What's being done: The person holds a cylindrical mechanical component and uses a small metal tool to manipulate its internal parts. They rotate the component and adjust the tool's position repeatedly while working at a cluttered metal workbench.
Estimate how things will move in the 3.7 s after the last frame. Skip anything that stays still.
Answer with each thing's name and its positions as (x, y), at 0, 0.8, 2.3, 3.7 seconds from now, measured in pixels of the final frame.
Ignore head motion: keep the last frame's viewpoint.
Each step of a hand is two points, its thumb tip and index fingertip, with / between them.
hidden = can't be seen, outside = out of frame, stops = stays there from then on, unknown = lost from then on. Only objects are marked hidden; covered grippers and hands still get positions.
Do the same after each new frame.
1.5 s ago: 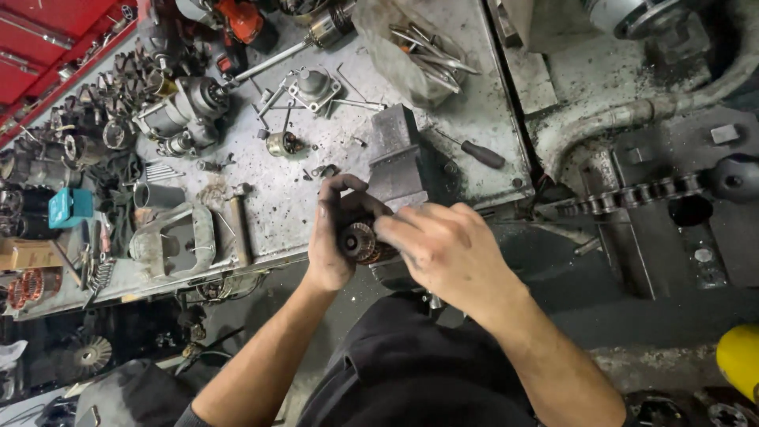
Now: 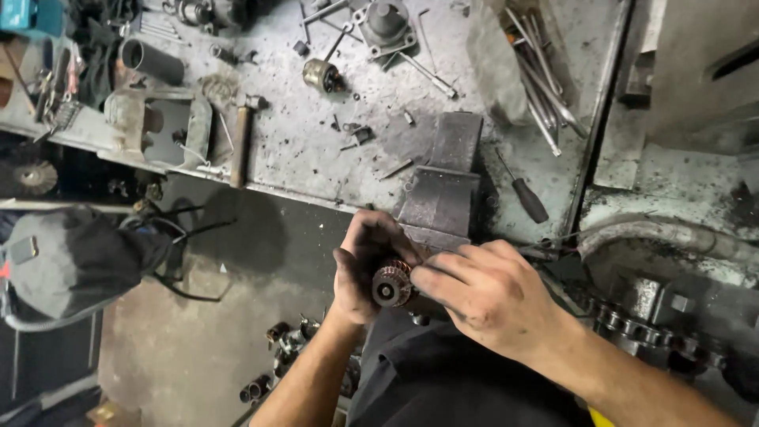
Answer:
cylindrical motor armature with copper windings: (391, 280) (398, 288) (402, 296) (389, 308)
thin metal blade tool: hidden hidden (541, 191) (426, 240)
left hand: (337, 258)/(396, 228) (343, 269)/(405, 231) (351, 300)/(419, 230) (339, 305)/(410, 241)
right hand: (443, 296)/(419, 274) (452, 291)/(432, 264) (451, 298)/(421, 284) (454, 294)/(417, 280)

